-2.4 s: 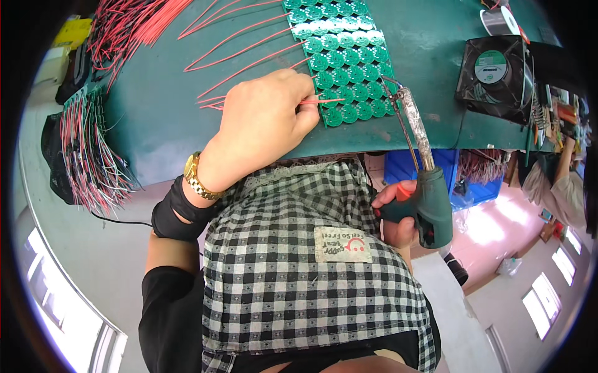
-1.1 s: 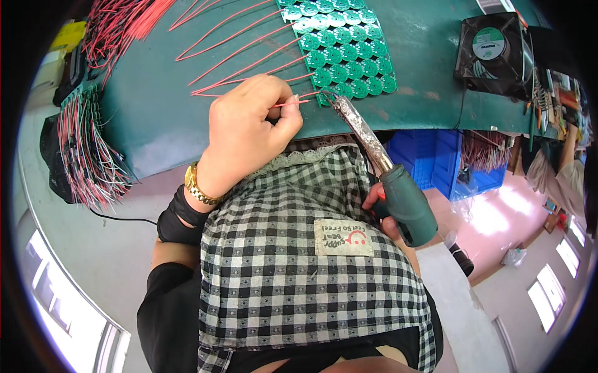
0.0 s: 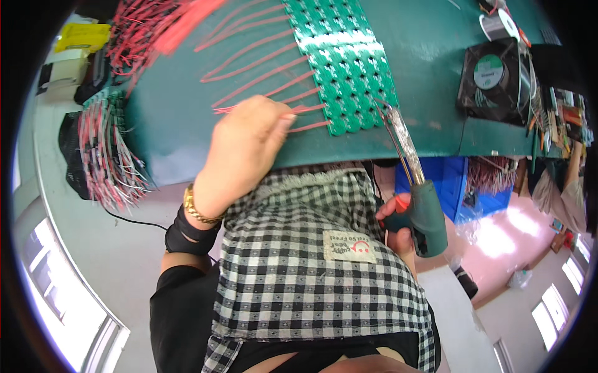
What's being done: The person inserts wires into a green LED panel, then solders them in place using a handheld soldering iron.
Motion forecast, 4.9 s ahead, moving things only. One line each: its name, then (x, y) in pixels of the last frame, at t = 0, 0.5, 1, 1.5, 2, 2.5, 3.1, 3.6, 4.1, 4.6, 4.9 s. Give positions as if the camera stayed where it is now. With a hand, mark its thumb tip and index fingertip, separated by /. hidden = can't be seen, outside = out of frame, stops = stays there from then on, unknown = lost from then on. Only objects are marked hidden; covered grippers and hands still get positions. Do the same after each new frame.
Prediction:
green soldering gun: (422, 190) (426, 184) (433, 174) (441, 179) (447, 127) (382, 38) (361, 47) (361, 56) (416, 60) (404, 79) (400, 75)
red wire: (293, 130) (268, 179) stops
bunch of black wires: hidden outside outside outside outside (235, 12) (229, 13) (232, 14) (232, 13) (220, 12) (243, 13)
left hand: (283, 113)/(281, 110) outside outside outside outside (252, 18)/(248, 11) (248, 16)/(245, 14) (248, 18)/(246, 13) (250, 20)/(247, 16) (235, 10)/(237, 3) (257, 18)/(253, 12)
right hand: (404, 235)/(398, 196) (411, 232)/(405, 185) (412, 219)/(410, 174) (413, 221)/(416, 179) (428, 191)/(417, 141) (377, 111)/(367, 79) (355, 131)/(344, 106) (352, 136)/(346, 109) (402, 136)/(390, 93) (403, 149)/(385, 107) (390, 151)/(380, 108)

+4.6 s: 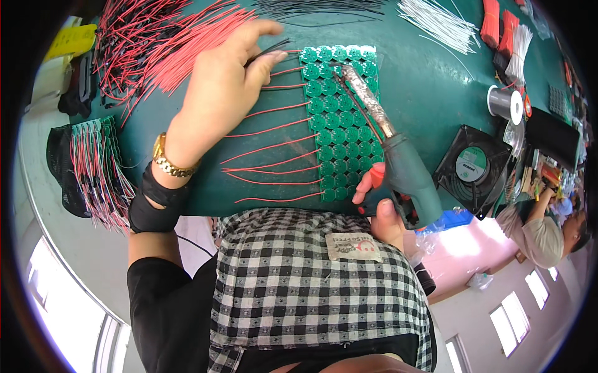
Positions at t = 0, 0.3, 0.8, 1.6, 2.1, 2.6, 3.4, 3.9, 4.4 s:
green soldering gun: (398, 149) (396, 148) (391, 149) (376, 144) (407, 152) (403, 161) (379, 157) (395, 164) (392, 176)
bunch of black wires: (263, 52) (283, 59) (281, 65) (280, 69) (271, 71) (260, 74) (282, 83) stops
left hand: (275, 52)/(276, 41) (293, 64)/(290, 55) (286, 71)/(285, 64) (286, 71)/(284, 64) unknown
right hand: (385, 205)/(377, 162) (376, 203)/(375, 166) (369, 203)/(367, 176) (353, 198)/(352, 182) (385, 210)/(384, 164) (386, 217)/(381, 173) (360, 209)/(357, 188) (369, 216)/(367, 186) (374, 227)/(368, 188)

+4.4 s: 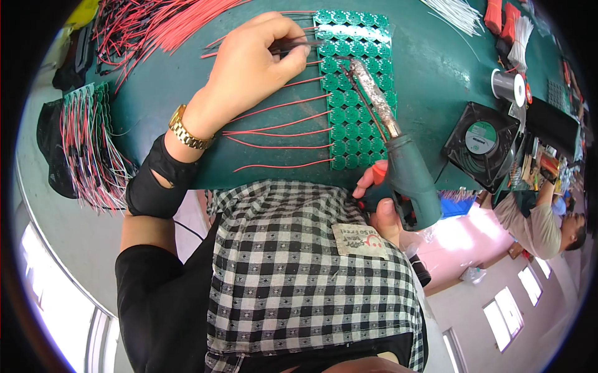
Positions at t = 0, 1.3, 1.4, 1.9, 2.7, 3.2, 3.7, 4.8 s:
green soldering gun: (402, 149) (399, 150) (397, 151) (398, 166) (386, 160) (400, 174) (406, 183) (383, 179)
bunch of black wires: (286, 48) (292, 61) (291, 62) (282, 61) (286, 74) (288, 77) (284, 43) (282, 99)
left hand: (300, 52)/(296, 44) (296, 65)/(296, 59) (296, 66)/(297, 59) (302, 63)/(302, 51) (301, 80)/(296, 77) (303, 81)/(298, 77) (288, 61)/(299, 49) (303, 96)/(294, 95)
right hand: (385, 204)/(375, 164) (384, 205)/(374, 165) (383, 207)/(374, 165) (385, 216)/(373, 174) (367, 211)/(359, 181) (374, 220)/(371, 186) (377, 222)/(380, 182) (362, 219)/(362, 190)

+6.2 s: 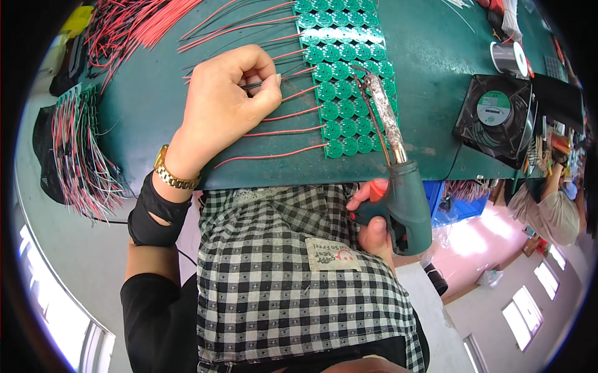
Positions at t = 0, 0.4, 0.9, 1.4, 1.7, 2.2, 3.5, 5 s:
green soldering gun: (404, 173) (408, 177) (385, 184) (377, 186) (397, 186) (398, 200) (396, 198) (403, 194)
bunch of black wires: (252, 86) (247, 84) (257, 96) (253, 96) (250, 97) (248, 99) hidden hidden
left hand: (273, 81)/(262, 81) (269, 79)/(263, 78) (274, 93)/(269, 93) stops
right hand: (369, 222)/(370, 183) (377, 226)/(378, 182) (363, 225)/(356, 199) (353, 223)/(352, 200) (364, 231)/(363, 195) (373, 242)/(369, 203) (367, 243)/(368, 203) (376, 234)/(379, 197)

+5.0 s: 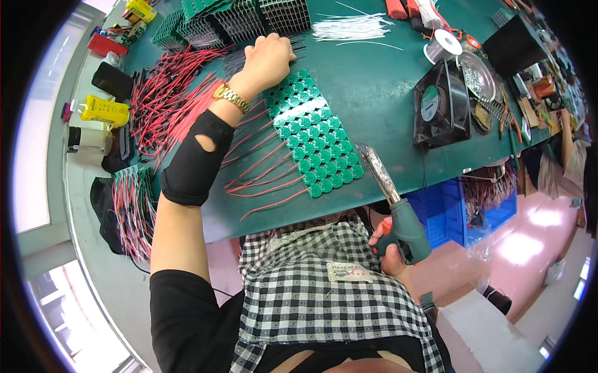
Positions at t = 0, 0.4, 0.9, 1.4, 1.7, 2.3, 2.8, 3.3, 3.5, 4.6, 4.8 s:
green soldering gun: (401, 210) (405, 209) (378, 218) (376, 219) (386, 216) (396, 219) (398, 217) (398, 220) (398, 219) (382, 230) (380, 229)
single black wire: (295, 50) (287, 100) (277, 188) (281, 187) (279, 185) (260, 191) stops
single black wire: hidden hidden hidden hidden hidden hidden hidden (291, 51) (288, 51) (289, 198) (289, 199)
left hand: (290, 57)/(283, 55) (288, 69)/(287, 65) (290, 180)/(288, 178) (294, 180)/(290, 178) (293, 181)/(290, 179) (291, 56)/(285, 52) (289, 52)/(282, 50) (288, 52)/(283, 46) (286, 49)/(282, 47) (296, 186)/(294, 184) (297, 186)/(295, 184)
right hand: (387, 249)/(384, 220) (391, 250)/(386, 217) (374, 255)/(366, 238) (371, 255)/(365, 236) (377, 254)/(370, 237) (385, 255)/(380, 230) (380, 259)/(380, 222) (381, 251)/(376, 239) (384, 253)/(377, 238) (377, 264)/(369, 248) (377, 262)/(368, 246)

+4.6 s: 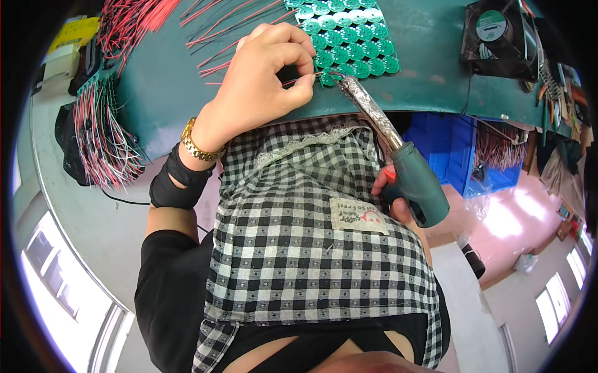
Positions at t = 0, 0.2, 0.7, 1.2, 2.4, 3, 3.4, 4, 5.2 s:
green soldering gun: (405, 157) (403, 155) (424, 159) (421, 153) (416, 133) (441, 148) (436, 92) (424, 21) outside
single black wire: (293, 85) (294, 85) (291, 86) hidden hidden hidden (249, 94) stops
bunch of white wires: hidden hidden hidden hidden hidden outside (210, 2) outside outside
left hand: (301, 78)/(298, 74) (302, 78)/(300, 74) (302, 82)/(298, 76) (287, 53)/(286, 47) outside outside outside outside outside
right hand: (394, 200)/(383, 175) (392, 198)/(381, 173) (403, 203)/(394, 167) (399, 189)/(389, 160) (393, 169)/(400, 153) (415, 184)/(411, 149) (426, 155)/(409, 103) (439, 83)/(396, 51) (359, 45)/(357, 38)

